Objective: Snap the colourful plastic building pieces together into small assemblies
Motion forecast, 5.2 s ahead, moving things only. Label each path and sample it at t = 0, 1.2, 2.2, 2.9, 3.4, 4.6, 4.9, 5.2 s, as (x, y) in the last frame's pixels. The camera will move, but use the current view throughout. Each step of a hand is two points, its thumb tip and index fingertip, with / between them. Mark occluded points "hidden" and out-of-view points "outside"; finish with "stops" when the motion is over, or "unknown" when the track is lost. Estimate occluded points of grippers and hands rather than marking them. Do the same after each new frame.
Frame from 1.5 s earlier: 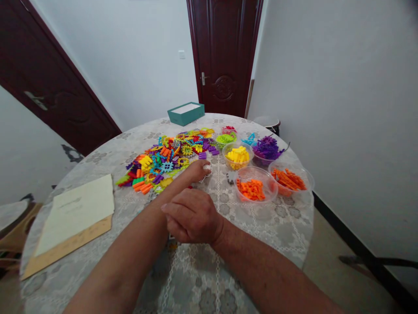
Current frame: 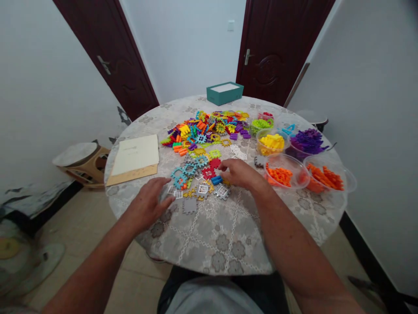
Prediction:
blue ribbed block: (216, 181) (223, 151) (227, 149) (225, 156) (219, 167) (222, 168) stops
purple ribbed block: hidden hidden hidden hidden hidden (212, 161) (226, 157) (228, 158)
grey square plate: (189, 205) (203, 205) hidden hidden (203, 187) stops
left hand: (175, 196)/(174, 181) (202, 210)/(201, 190) (204, 193)/(207, 184) (204, 195)/(206, 184) (185, 155)/(186, 150) (209, 163)/(208, 161) (188, 153)/(190, 149) (185, 154)/(182, 144)
right hand: (224, 175)/(220, 174) (225, 155)/(225, 150) (228, 151)/(230, 147) (226, 158)/(226, 152) (221, 164)/(218, 162) (214, 161)/(211, 155) (224, 158)/(222, 156) (226, 156)/(222, 154)

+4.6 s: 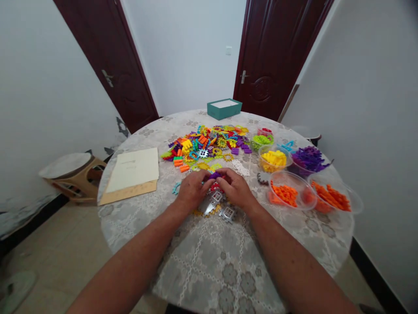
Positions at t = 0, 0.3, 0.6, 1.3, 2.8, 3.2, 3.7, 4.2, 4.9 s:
purple ribbed block: (214, 176) (228, 172) (229, 173) (237, 153) stops
orange ribbed block: (185, 168) (185, 168) (185, 168) (184, 164) (185, 166) (203, 171) (196, 169) (209, 174) (216, 175)
orange ribbed block: (178, 163) hidden hidden hidden hidden (213, 187) (214, 200) (216, 215) (228, 179)
left hand: (214, 181)/(211, 178) (191, 169)/(192, 164) (186, 169)/(183, 159) (188, 166)/(185, 162) (186, 169)/(187, 166) (207, 173)/(212, 173) (201, 168)/(201, 163) (212, 178)/(213, 173) (218, 180)/(218, 175)
right hand: (219, 179)/(215, 172) (228, 175)/(226, 173) (231, 173)/(226, 171) (248, 156)/(246, 152) (240, 166)/(237, 166) (219, 184)/(218, 173) (207, 242)/(206, 233) (216, 219)/(209, 217) (225, 185)/(224, 179)

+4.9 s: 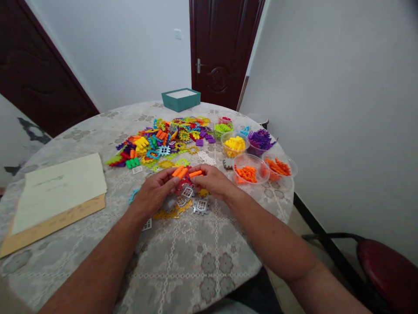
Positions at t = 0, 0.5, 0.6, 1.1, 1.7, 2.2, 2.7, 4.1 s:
orange ribbed block: (180, 173) (184, 178) (184, 179) (190, 178) (250, 156) hidden hidden hidden
orange ribbed block: (195, 174) (192, 179) (193, 179) (194, 181) (253, 158) hidden hidden hidden
left hand: (182, 178)/(183, 172) (185, 182)/(189, 183) (184, 181)/(187, 186) (186, 187)/(188, 186) (172, 177)/(173, 176) (168, 176)/(167, 174) (171, 177)/(170, 176) (170, 178)/(171, 177)
right hand: (191, 181)/(189, 175) (191, 188)/(184, 174) (192, 188)/(184, 174) (184, 183)/(182, 181) (243, 157)/(242, 159) (245, 152)/(243, 154) (253, 159)/(248, 159) (240, 174)/(238, 173)

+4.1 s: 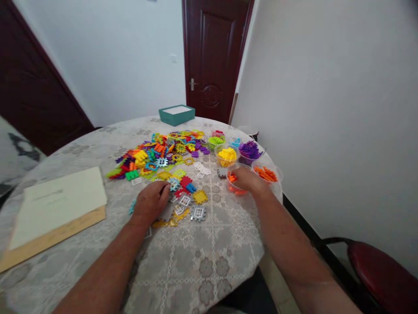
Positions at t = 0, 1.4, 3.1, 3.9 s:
green ribbed block: (132, 175) (132, 175) hidden (176, 206)
bunch of mixed colourful building pieces: (134, 161) (132, 166) hidden (158, 194)
left hand: (168, 187)/(168, 187) (137, 149)/(135, 149) unknown
right hand: (231, 181)/(230, 180) (184, 205)/(177, 206) (183, 196)/(182, 196) (198, 189)/(190, 189)

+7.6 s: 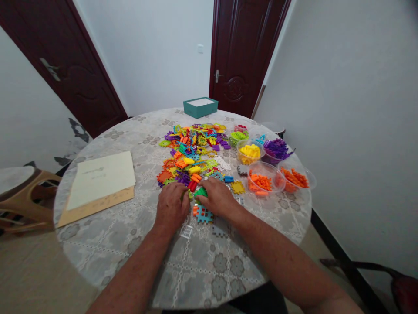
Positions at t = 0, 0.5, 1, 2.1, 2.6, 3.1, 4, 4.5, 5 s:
green ribbed block: (200, 193) (208, 173) (207, 175) (205, 175) (205, 176) (205, 178) (195, 178) (183, 173) (177, 171)
green ribbed block: hidden hidden (177, 146) (196, 170) (201, 176) (202, 176) (192, 175) (181, 172) (175, 170)
left hand: (186, 193)/(189, 192) (183, 190)/(186, 188) (175, 150)/(179, 144) (198, 170)/(192, 172) (206, 181)/(203, 177) (204, 182)/(204, 175) (195, 174)/(193, 176) (182, 168)/(183, 170) (176, 167)/(176, 168)
right hand: (197, 197)/(198, 189) (210, 179)/(208, 171) (210, 179)/(207, 174) (208, 176)/(209, 171) (207, 179)/(208, 173) (206, 182)/(204, 174) (210, 180)/(207, 173) (213, 178)/(209, 173) (212, 181)/(206, 179)

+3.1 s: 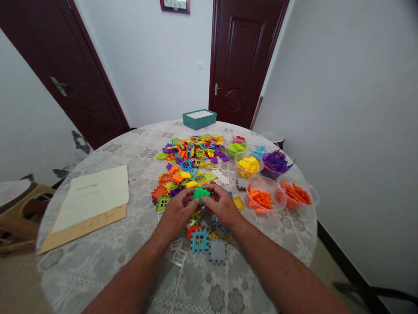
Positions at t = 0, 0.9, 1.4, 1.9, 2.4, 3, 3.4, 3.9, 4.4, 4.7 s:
green ribbed block: (202, 194) (192, 195) (179, 190) (173, 188) (182, 192) (212, 179) (226, 168) (230, 166) stops
green ribbed block: (199, 193) (188, 193) (177, 188) (172, 186) (179, 189) (210, 177) (226, 166) (230, 164) stops
left hand: (201, 200)/(201, 192) (191, 192)/(189, 193) (178, 185)/(180, 186) (172, 184)/(172, 185) (181, 189)/(180, 186) (214, 179)/(212, 173) (229, 166)/(228, 165) (230, 167)/(230, 165) (222, 180)/(224, 179) (212, 181)/(215, 182)
right hand: (203, 200)/(202, 190) (207, 198)/(204, 190) (211, 195)/(207, 189) (209, 198)/(204, 196) (206, 202)/(200, 193) (203, 229)/(199, 228) (212, 224)/(209, 223) (206, 222)/(208, 224) (207, 218)/(206, 219) (207, 214)/(205, 217)

